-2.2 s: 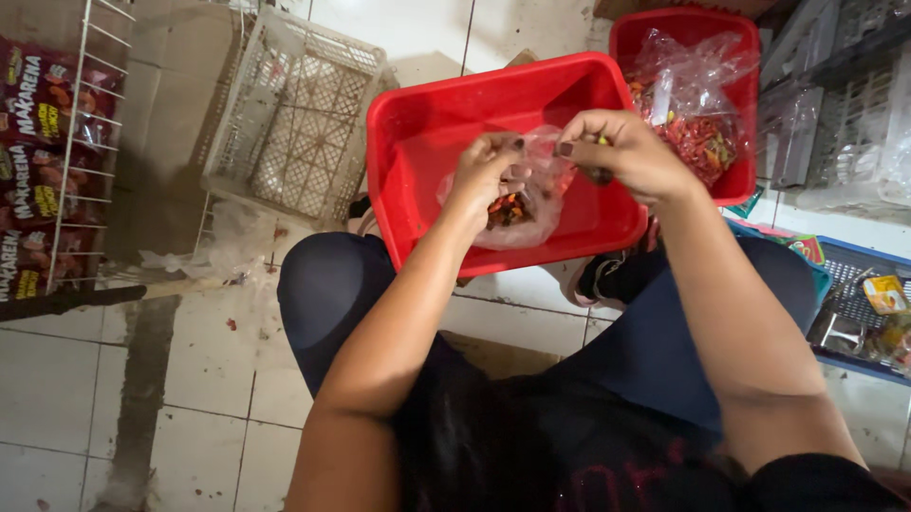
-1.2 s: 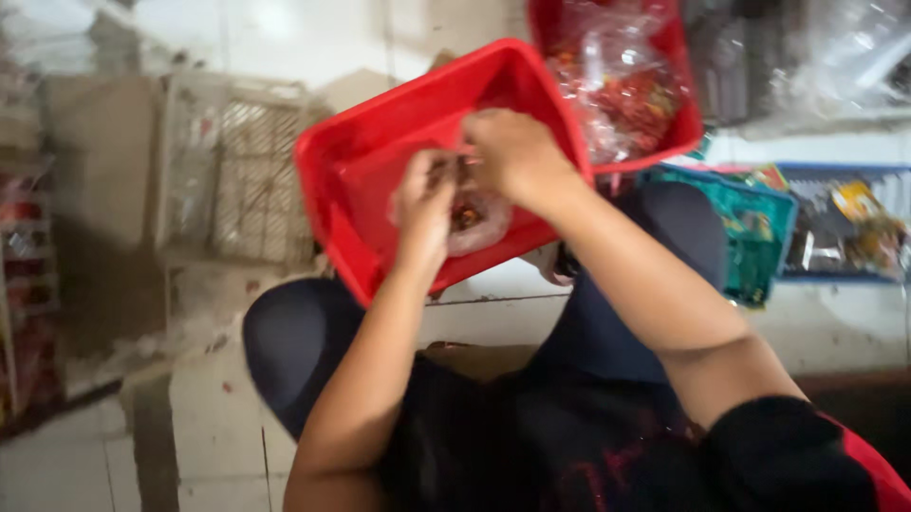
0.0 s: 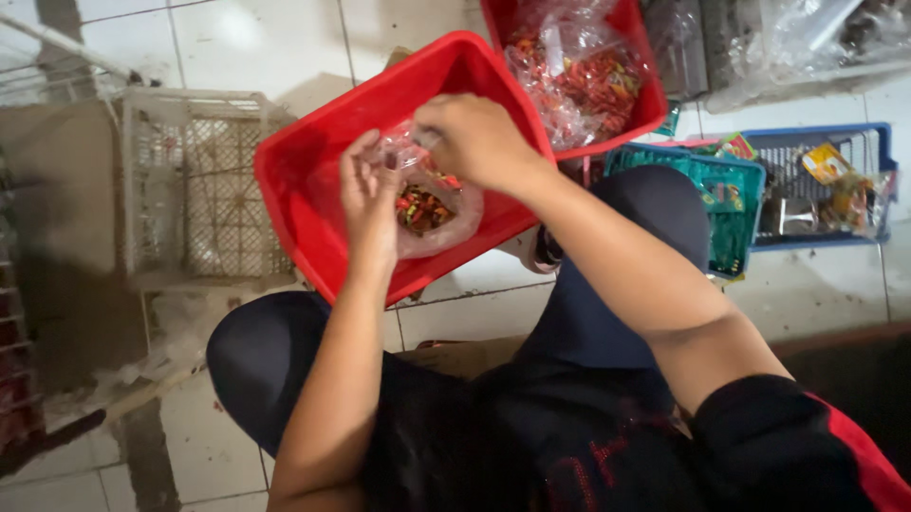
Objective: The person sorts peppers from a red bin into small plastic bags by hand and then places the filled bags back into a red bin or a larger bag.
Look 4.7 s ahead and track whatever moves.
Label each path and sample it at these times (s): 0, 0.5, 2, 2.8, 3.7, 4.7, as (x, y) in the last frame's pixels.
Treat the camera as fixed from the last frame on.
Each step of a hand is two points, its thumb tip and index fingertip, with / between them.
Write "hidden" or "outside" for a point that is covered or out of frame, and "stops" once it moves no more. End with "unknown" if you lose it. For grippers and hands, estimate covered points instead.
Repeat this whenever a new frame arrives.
white plastic bag of peppers: (424, 213) (424, 213) (419, 204) (418, 199) (420, 183) (437, 179)
small clear bag of peppers: (420, 168) (431, 160) (475, 154) (569, 100) hidden hidden
left hand: (406, 166)/(378, 137) (405, 162)/(415, 152) (438, 187)/(433, 166) (391, 185)/(352, 171) (405, 194)/(379, 172) (406, 187)/(399, 168)
right hand: (427, 144)/(425, 140) (436, 88)/(423, 45) (480, 134)/(474, 133) (461, 164)/(467, 127) (440, 168)/(429, 155) (449, 162)/(445, 160)

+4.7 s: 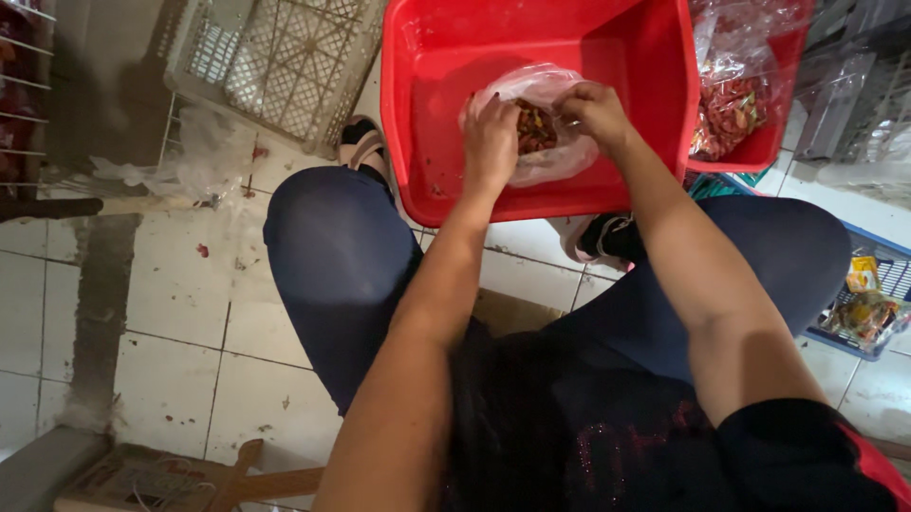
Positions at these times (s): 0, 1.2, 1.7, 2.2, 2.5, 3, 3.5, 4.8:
white plastic bag of peppers: (537, 125) (540, 127) (538, 126) (543, 133) (540, 135) (546, 133) (551, 141) (809, 83)
left hand: (510, 118)/(516, 95) (504, 134)/(478, 94) (509, 134)/(489, 94) (502, 134)/(485, 98) (499, 132)/(484, 99) (502, 134)/(487, 99) (496, 128)/(482, 94) (565, 119)/(566, 112)
right hand: (562, 113)/(556, 111) (554, 119)/(549, 108) (539, 129)/(532, 116) (529, 132)/(530, 126) (560, 87)/(549, 95) (522, 130)/(526, 125) (569, 113)/(560, 108) (689, 113)/(704, 109)

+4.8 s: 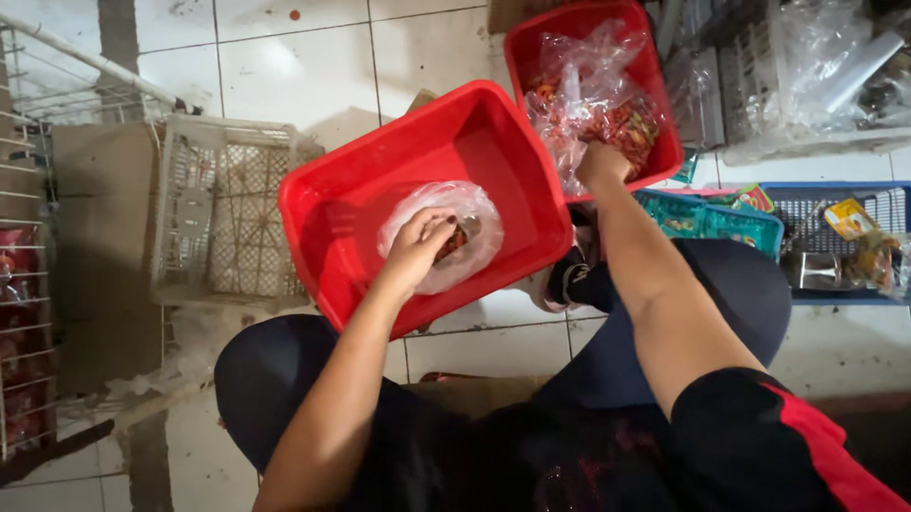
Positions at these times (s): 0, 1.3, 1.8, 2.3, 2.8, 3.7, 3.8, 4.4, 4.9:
large red plastic bin: (424, 206) (424, 206) (424, 206) (424, 206) (424, 206) (418, 190) (427, 153) (628, 91) (732, 228)
white plastic bag of peppers: (444, 236) (443, 219) (443, 221) (436, 225) (708, 280) stops
small clear bag of peppers: (584, 135) (508, 107) (588, 120) (578, 146) (592, 143) hidden hidden hidden hidden
left hand: (449, 224)/(452, 216) (424, 194)/(438, 186) (394, 194)/(400, 186) (396, 213)/(396, 206) (386, 233)/(375, 218) (346, 239)/(318, 211) (350, 241)/(318, 212) (415, 205)/(410, 184) (446, 185)/(446, 170)
right hand: (583, 159)/(596, 150) outside (628, 58)/(621, 58) (558, 113)/(553, 108) (604, 105)/(608, 112) (539, 197)/(532, 193) (545, 191)/(539, 185) (750, 219)/(744, 205) (747, 350)/(749, 342)

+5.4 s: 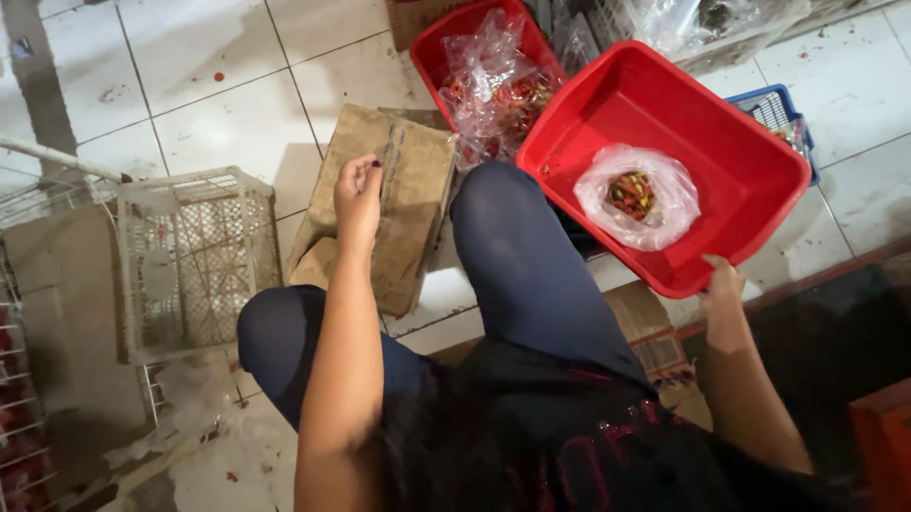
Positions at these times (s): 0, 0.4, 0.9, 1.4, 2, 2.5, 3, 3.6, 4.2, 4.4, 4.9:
large red plastic bin: (662, 165) (610, 157) (652, 171) (665, 167) (656, 161) stops
white plastic crate: (196, 265) (196, 265) (196, 265) (196, 265) (196, 265) (196, 265) (182, 254) (185, 189) (306, 165) (317, 172) (332, 184)
left hand: (375, 167)/(373, 158) (384, 181)/(382, 172) (371, 195)/(365, 185) (361, 201)/(352, 193) (337, 227)/(326, 225) (273, 282)/(242, 280) (261, 315)/(259, 315) (194, 246)/(191, 248) (395, 259)/(387, 247) (415, 267)/(403, 260) (305, 247)/(284, 230)
right hand: (701, 246)/(705, 239) (679, 218)/(679, 218) (724, 219)/(733, 210) (743, 207)/(771, 205) (575, 97)/(567, 87) (397, 149)/(390, 139) (393, 151)/(385, 141) (385, 153)/(386, 148) (392, 134)/(395, 122) (392, 130)/(395, 114) (402, 98)/(404, 94)

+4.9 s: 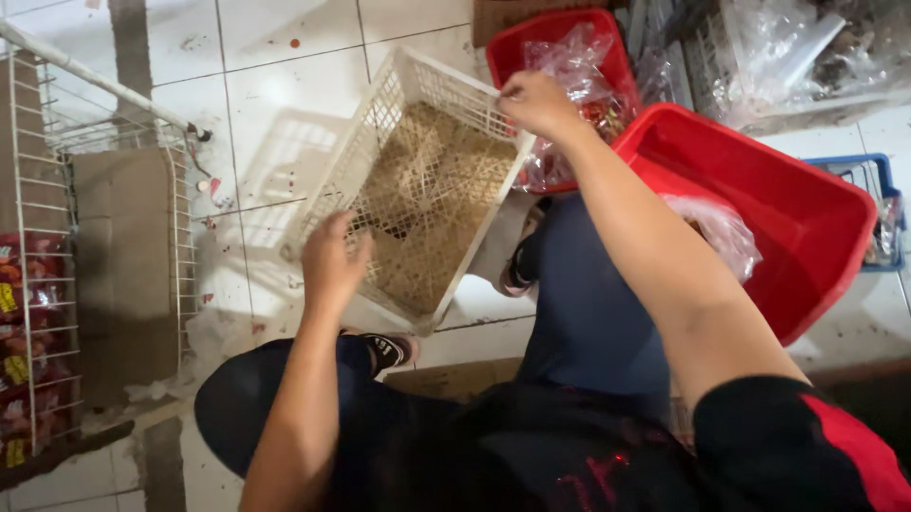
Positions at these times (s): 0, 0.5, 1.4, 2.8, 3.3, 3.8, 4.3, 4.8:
small red plastic bin: (569, 92) (569, 92) (569, 92) (569, 92) (569, 92) (569, 92) (548, 117) (424, 212)
white plastic crate: (416, 185) (411, 176) (433, 179) (325, 134) (316, 125) (322, 141) stops
brown cardboard box: (430, 206) (430, 206) (430, 206) (326, 138) (321, 129) (312, 131) stops
left hand: (371, 235)/(354, 213) (336, 235)/(277, 224) (349, 255)/(319, 252) (222, 162)/(199, 152) (205, 126)/(172, 118) (242, 149)/(203, 121) (344, 233)/(330, 216) (346, 240)/(328, 224)
right hand: (500, 104)/(503, 98) (531, 108)/(561, 104) (536, 163)/(536, 166) (421, 100)/(424, 114) (408, 68)/(411, 83) (481, 147)/(498, 145) (490, 198)/(497, 195) (366, 273)/(361, 268)

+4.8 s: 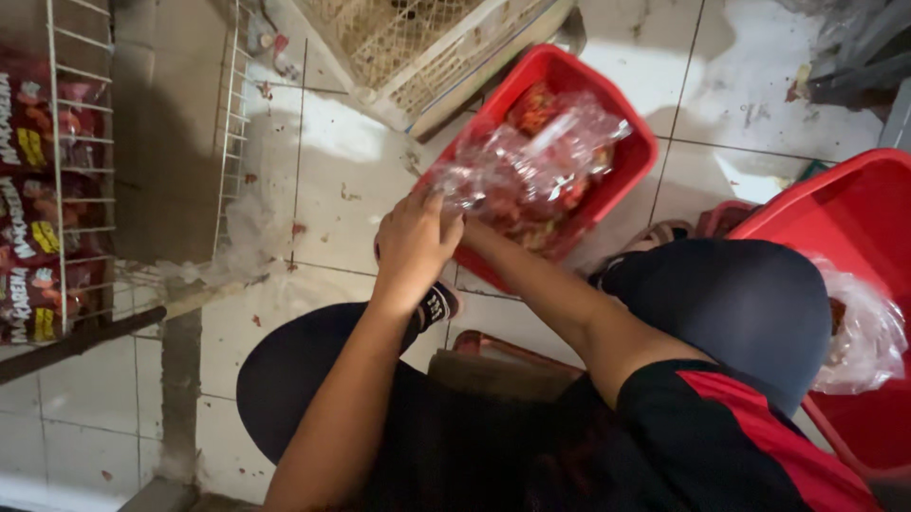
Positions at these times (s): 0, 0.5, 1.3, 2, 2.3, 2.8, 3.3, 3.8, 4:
small red plastic bin: (524, 171) (517, 199) stops
small clear bag of peppers: hidden (503, 214) (613, 186) (565, 183) (554, 204) (517, 235) (498, 182) (454, 200) (457, 190)
left hand: (460, 217)/(442, 189) (469, 198)/(452, 186) (560, 190)/(557, 154) (541, 160)/(527, 117) (537, 179)/(528, 178) (501, 169)/(500, 179) (465, 182)/(460, 191) (430, 214)/(419, 216) (425, 208)/(418, 211)
right hand: (439, 220)/(434, 211) (499, 181)/(499, 174) outside (636, 113)/(635, 119) (592, 140)/(592, 145) (520, 189)/(504, 172) (535, 100)/(532, 111) (526, 189)/(517, 168) (528, 184)/(521, 172)

